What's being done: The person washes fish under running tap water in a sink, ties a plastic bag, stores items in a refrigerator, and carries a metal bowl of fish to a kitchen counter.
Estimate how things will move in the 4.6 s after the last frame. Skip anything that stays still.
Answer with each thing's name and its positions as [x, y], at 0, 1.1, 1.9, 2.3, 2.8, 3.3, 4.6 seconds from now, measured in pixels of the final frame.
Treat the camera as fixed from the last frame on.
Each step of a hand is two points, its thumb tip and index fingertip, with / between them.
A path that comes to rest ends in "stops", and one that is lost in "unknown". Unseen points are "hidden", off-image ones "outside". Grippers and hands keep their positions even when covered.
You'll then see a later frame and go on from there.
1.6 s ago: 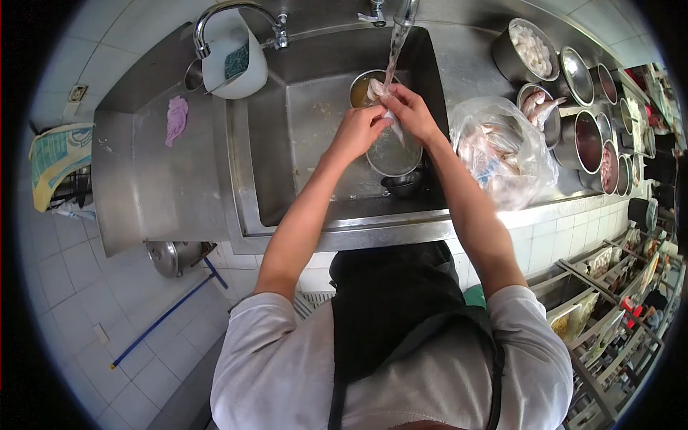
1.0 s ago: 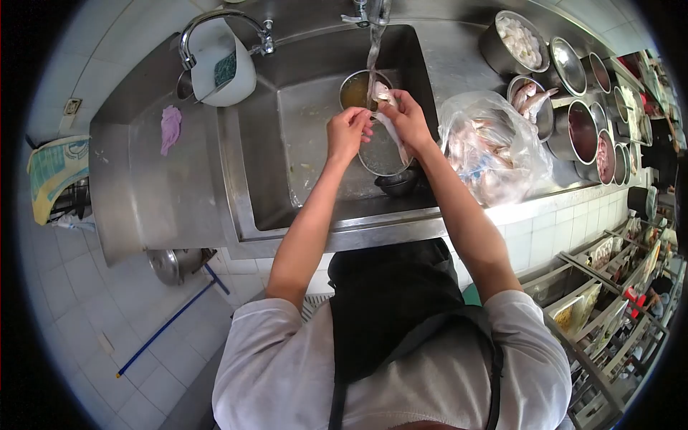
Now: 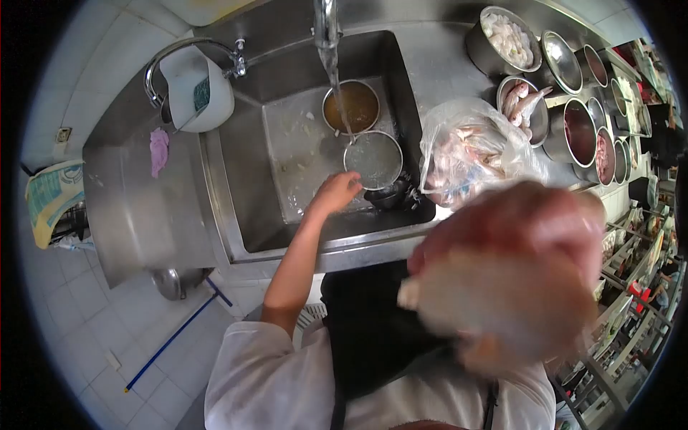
pale pink fish: [500, 296] [529, 105] [528, 111] stops
pale pink fish: hidden hidden hidden hidden [529, 190] [542, 177] [343, 127]
clear plastic bag of fish: [473, 150] [473, 150] [489, 169] [502, 184] [502, 184] [516, 189] [487, 176]
left hand: [358, 187]/[356, 179] [375, 179]/[373, 168] [499, 160]/[505, 159] [524, 174]/[530, 167] [526, 190]/[525, 178] [541, 184]/[543, 173] [335, 126]/[338, 113]
right hand: [489, 337]/[514, 230] [549, 112]/[556, 99] [528, 197]/[525, 197] [544, 212]/[551, 206] [553, 214]/[555, 205] [568, 208]/[568, 194] [351, 108]/[350, 101]

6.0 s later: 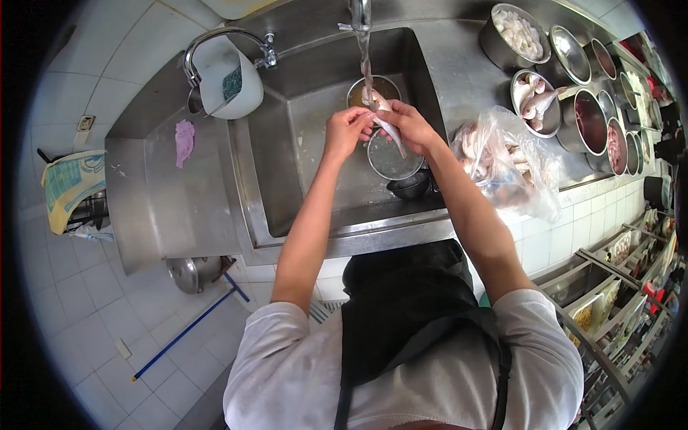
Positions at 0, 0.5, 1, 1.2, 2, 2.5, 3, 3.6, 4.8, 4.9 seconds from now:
pale pink fish: [385, 120] [390, 114] [391, 115] [423, 118] [511, 280] [536, 126] [530, 101] stops
left hand: [369, 115]/[372, 116] [370, 123]/[369, 124] [376, 119]/[381, 119] [382, 129]/[386, 129] [390, 133]/[393, 129] [380, 118]/[384, 124] [396, 123]/[399, 128] [528, 185]/[531, 180] [542, 187]/[538, 171] [541, 182]/[536, 167]
right hand: [380, 113]/[377, 111] [391, 114]/[388, 105] [389, 106]/[387, 103] [427, 115]/[424, 108] [535, 146]/[509, 133] [550, 111]/[548, 105] [530, 195]/[523, 187] [544, 180]/[542, 175] [562, 172]/[563, 167] [561, 173]/[560, 172]

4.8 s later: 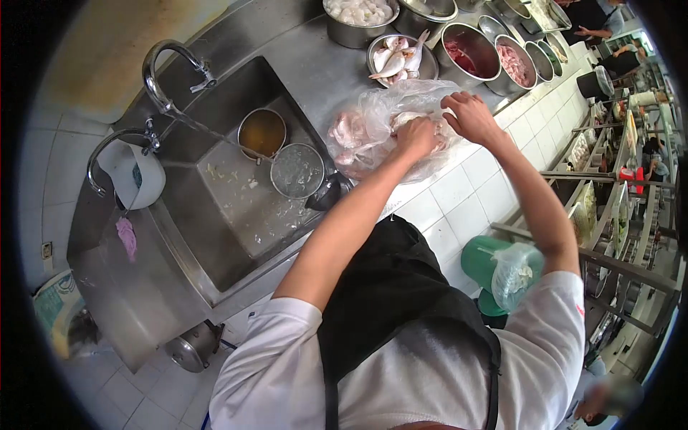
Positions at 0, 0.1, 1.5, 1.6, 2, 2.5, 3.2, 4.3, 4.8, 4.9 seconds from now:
pale pink fish: hidden [405, 123] [261, 145] [250, 146] [246, 145] [259, 141] [259, 152] stops
left hand: [439, 140]/[428, 126] [438, 135]/[428, 124] [253, 150]/[255, 138] [250, 162]/[247, 149] [245, 150]/[248, 148] [239, 146]/[243, 149] [243, 156]/[237, 141] [257, 161]/[258, 161] [252, 165]/[254, 164] [251, 163]/[254, 161]
right hand: [449, 116]/[449, 109] [448, 117]/[449, 116] [245, 125]/[251, 113] [236, 131]/[241, 118] [235, 141]/[239, 143] [247, 133]/[252, 126] [246, 143]/[246, 136] [248, 153]/[247, 142] [257, 155]/[252, 143] [254, 153]/[253, 142]

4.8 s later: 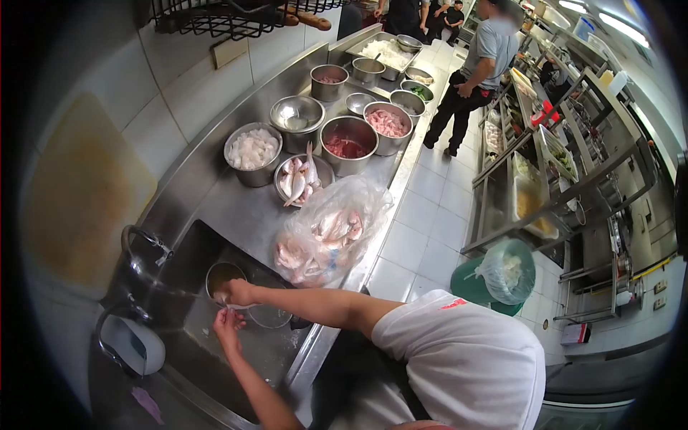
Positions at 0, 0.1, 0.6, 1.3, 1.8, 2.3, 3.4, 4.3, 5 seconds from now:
pale pink fish: [234, 302] [233, 302] [232, 304] [295, 184] [295, 184] [295, 184] hidden hidden hidden
pale pink fish: hidden hidden hidden hidden [326, 230] [325, 222] [282, 312] [211, 299] [229, 298]
left hand: [230, 310]/[232, 309] [229, 309]/[230, 307] [232, 310]/[233, 306] [244, 297]/[247, 293] [329, 247]/[329, 243] [326, 249]/[320, 239] [215, 364]/[203, 334] [204, 311]/[194, 300] [215, 307]/[217, 305]
right hand: [230, 301]/[223, 293] [228, 301]/[223, 292] [234, 311]/[235, 303] [348, 169]/[346, 168] [335, 232]/[325, 226] [342, 227]/[337, 216] [250, 354]/[233, 335] [200, 294]/[204, 292] [208, 293]/[210, 289]

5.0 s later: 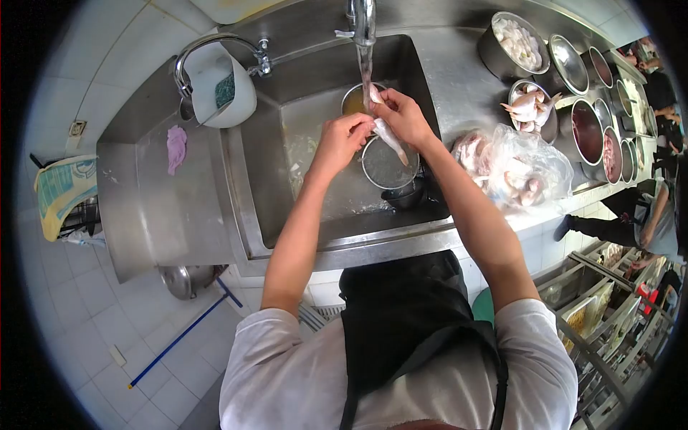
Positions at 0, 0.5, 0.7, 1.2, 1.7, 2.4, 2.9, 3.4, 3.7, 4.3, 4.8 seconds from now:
pale pink fish: [385, 129] [389, 133] [398, 136] [538, 110] [543, 122] stops
pale pink fish: hidden hidden hidden hidden [521, 183] [553, 166] [403, 113] [386, 136] [385, 138] [400, 118] [466, 232]
left hand: [370, 126]/[373, 126] [363, 122]/[366, 119] [353, 115]/[355, 115] [377, 123]/[372, 126] [383, 128]/[383, 131] [434, 132]/[436, 127] [401, 122]/[401, 111] [371, 126]/[377, 123] [360, 129]/[364, 126] [348, 149]/[346, 137] [361, 177]/[357, 167]
right hand: [373, 107]/[375, 105] [380, 107]/[384, 108] [385, 117]/[394, 116] [551, 95]/[546, 99] [537, 186]/[543, 189] [568, 158]/[571, 146] [401, 86]/[400, 83] [373, 103]/[366, 110] [368, 108]/[364, 109] [412, 107]/[411, 103] [547, 214]/[529, 148]

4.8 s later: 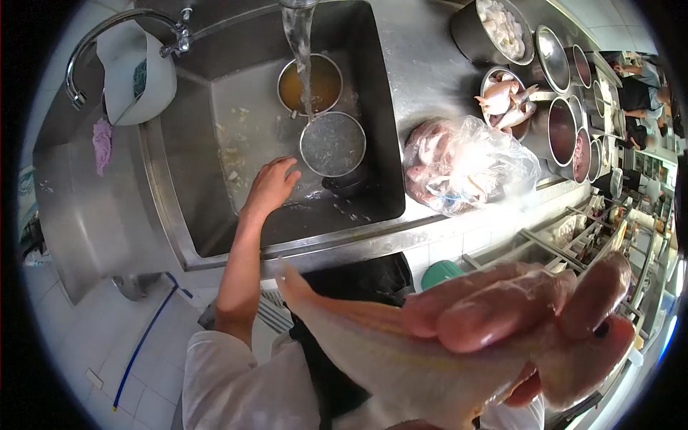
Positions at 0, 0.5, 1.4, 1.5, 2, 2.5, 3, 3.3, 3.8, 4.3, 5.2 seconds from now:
pale pink fish: [451, 360] [322, 143] [326, 120] [352, 109] [514, 115] [514, 115] [514, 115] hidden hidden hidden hidden
clear plastic bag of fish: [469, 166] [469, 166] [469, 166] [469, 166] [469, 166] [469, 166] [510, 200] [513, 178] [516, 199] [460, 160] [410, 150]
left hand: [298, 173]/[294, 160] [278, 143]/[286, 131] [307, 116]/[307, 111] [300, 106]/[304, 108] [365, 35]/[358, 35] [323, 3]/[308, 3] [355, 37]/[333, 26] [451, 180]/[443, 165] [591, 189]/[592, 162] [492, 214]/[481, 126] [446, 169]/[441, 139]
right hand: [562, 366]/[580, 282] [336, 125]/[344, 103] [339, 96]/[344, 82] [369, 92]/[377, 80] [552, 116]/[552, 118] [525, 189]/[542, 184] [566, 200]/[562, 194] [611, 204]/[599, 203] [643, 239]/[634, 221] [497, 156]/[497, 136] [465, 206]/[475, 176]

